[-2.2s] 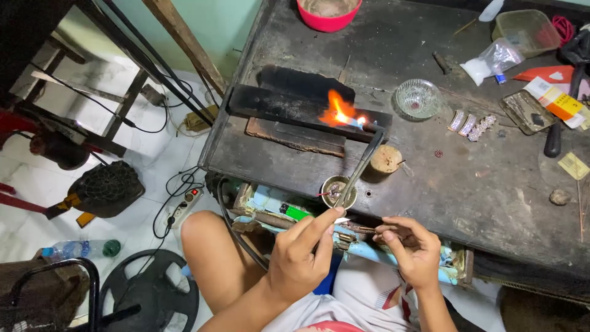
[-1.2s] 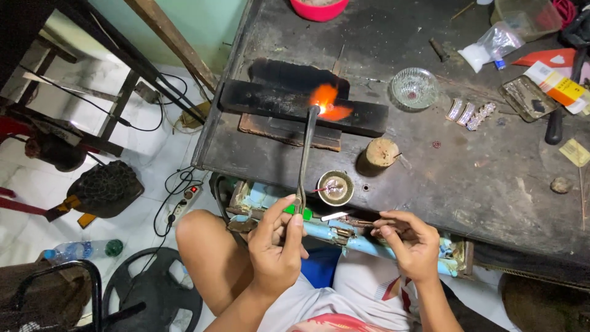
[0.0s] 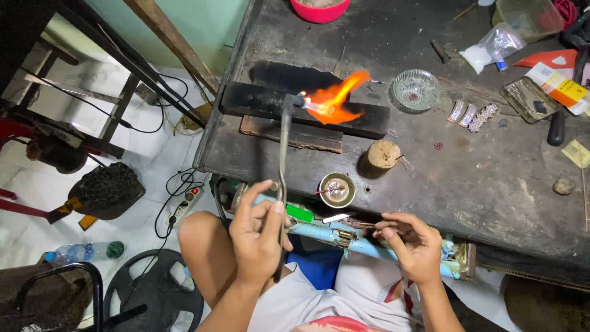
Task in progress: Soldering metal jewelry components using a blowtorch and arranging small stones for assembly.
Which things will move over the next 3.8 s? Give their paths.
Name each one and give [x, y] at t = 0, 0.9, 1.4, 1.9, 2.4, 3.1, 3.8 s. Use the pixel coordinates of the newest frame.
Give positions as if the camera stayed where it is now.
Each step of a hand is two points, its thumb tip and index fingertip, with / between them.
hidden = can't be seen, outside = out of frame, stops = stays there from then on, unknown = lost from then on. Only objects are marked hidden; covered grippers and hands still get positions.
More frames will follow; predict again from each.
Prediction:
metal blowtorch with hose: [283, 166] [294, 141] [346, 167] [345, 178] [327, 169] [286, 163] [57, 147]
left hand: [279, 209]/[270, 183] [283, 180]/[277, 148] [321, 217]/[334, 192] [318, 227]/[333, 201] [313, 213]/[314, 193] [280, 195]/[273, 171] [91, 169]/[48, 149]

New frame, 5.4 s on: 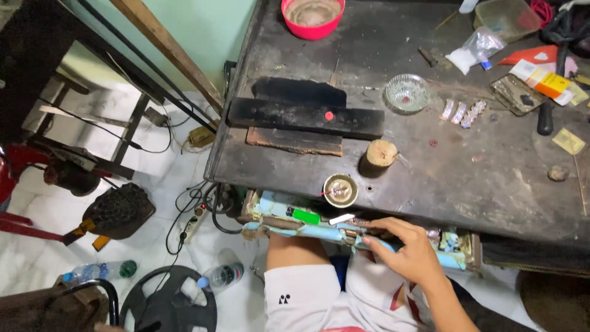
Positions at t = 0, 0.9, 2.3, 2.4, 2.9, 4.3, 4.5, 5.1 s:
steel tweezers: [342, 219] [345, 233] [308, 120] [308, 120] [314, 122] hidden [406, 123] [423, 138]
light blue workbench drawer: [360, 231] [352, 238] stops
small round jewelry cluster: [329, 116] [329, 116] [326, 106] [327, 105] [344, 112] [411, 136] [438, 118] [444, 90]
left hand: [99, 311]/[79, 317] [334, 239]/[334, 231] [301, 126]/[302, 121] [301, 127]/[302, 121] [308, 126]/[310, 124] [402, 142]/[414, 134] [392, 133]/[403, 130] [411, 165]/[415, 159]
right hand: [368, 242]/[370, 227] [374, 277]/[371, 264] [415, 214]/[418, 210] [415, 214]/[418, 210] [416, 214]/[418, 212] [420, 217]/[422, 216] stops

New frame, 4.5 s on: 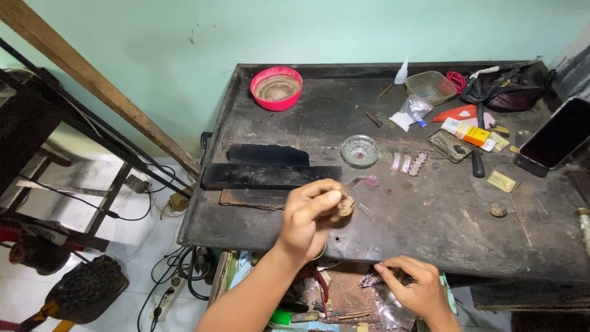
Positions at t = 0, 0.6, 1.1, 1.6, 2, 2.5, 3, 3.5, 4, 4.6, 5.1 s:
steel tweezers: [348, 186] [349, 200] [318, 179] [318, 181] [322, 204] [377, 233] [345, 154] [343, 153] [304, 190] [264, 215] [257, 230]
small round jewelry cluster: [372, 182] [361, 164] [354, 158] [344, 169] [349, 188] [385, 220] [367, 152] [362, 156] stops
left hand: [334, 197]/[342, 194] [342, 224]/[339, 219] [309, 193]/[315, 190] [308, 194]/[311, 188] [316, 215]/[315, 212] [370, 242]/[372, 239] [336, 159]/[335, 161] [335, 158]/[332, 159] [293, 200]/[294, 197] [263, 235]/[260, 218] [269, 257]/[262, 244]
right hand: [382, 270]/[383, 268] [381, 272]/[381, 270] [380, 271]/[381, 269] [387, 274]/[390, 275] [406, 283]/[410, 285] [412, 302]/[415, 302] [407, 305]/[409, 304] [405, 306]/[407, 304] [402, 304]/[405, 301] [408, 270]/[407, 261] [393, 203]/[393, 178]

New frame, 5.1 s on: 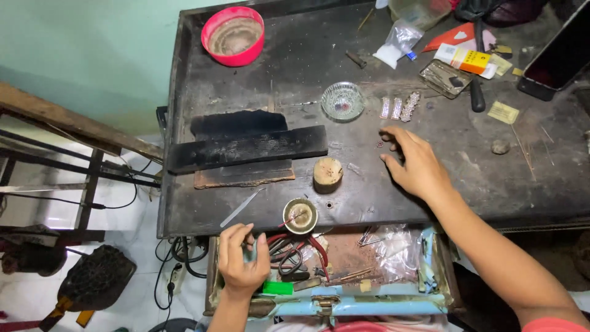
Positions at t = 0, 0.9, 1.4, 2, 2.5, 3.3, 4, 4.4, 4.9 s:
small round jewelry cluster: [379, 144] [362, 200] [356, 199] [362, 202] [363, 201] [364, 198] [365, 194] [365, 196] [348, 212]
left hand: [260, 237]/[250, 225] [348, 221]/[366, 204] [339, 214]/[360, 209] [342, 213]/[371, 207] [343, 214]/[370, 214] [345, 213]/[375, 215] [344, 206]/[381, 213] [345, 209]/[381, 218] [311, 238]/[334, 227]
right hand: [388, 159]/[385, 130] [383, 215]/[354, 143] [367, 227]/[362, 123] [369, 232]/[371, 135] [369, 235]/[375, 132] [370, 233]/[373, 135] [370, 231]/[380, 131] [366, 235]/[378, 133] [350, 243]/[355, 169]

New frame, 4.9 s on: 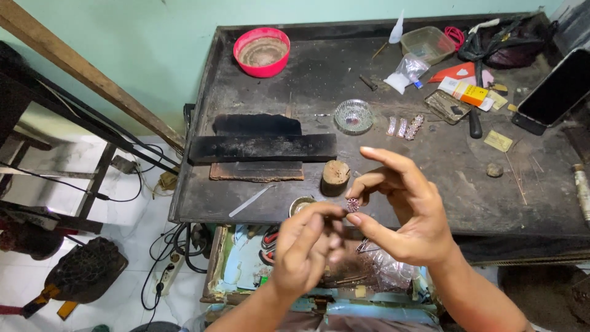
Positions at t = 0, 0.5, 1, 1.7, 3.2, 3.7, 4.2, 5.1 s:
small round jewelry cluster: [352, 205] [350, 211] [338, 223] [342, 217] [336, 225] [331, 221] stops
left hand: [318, 219]/[340, 211] [290, 239]/[273, 209] [310, 228]/[293, 199] [311, 212]/[292, 187] [313, 228]/[294, 204] [287, 214]/[291, 211] [280, 210]/[283, 205] [284, 206]/[286, 208]
right hand: [354, 221]/[364, 152] [351, 223]/[352, 202] [337, 232]/[336, 217] [342, 226]/[342, 210] [337, 233]/[337, 218] [333, 228]/[333, 214] [328, 226]/[327, 214] [326, 226]/[326, 215]

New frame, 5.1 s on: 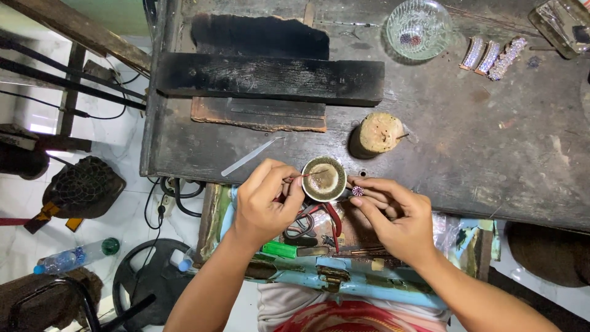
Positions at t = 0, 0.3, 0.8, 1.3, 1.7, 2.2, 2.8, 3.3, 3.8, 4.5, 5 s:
thin red-handled applicator: [310, 174] [310, 172] [313, 175] [334, 191] [334, 193] [335, 194] stops
left hand: [297, 173]/[300, 178] [295, 173]/[299, 176] [300, 175]/[305, 178] [314, 189]/[316, 193] [318, 192]/[321, 196] [319, 193]/[323, 198] [317, 193]/[322, 195] [319, 194]/[323, 197] stops

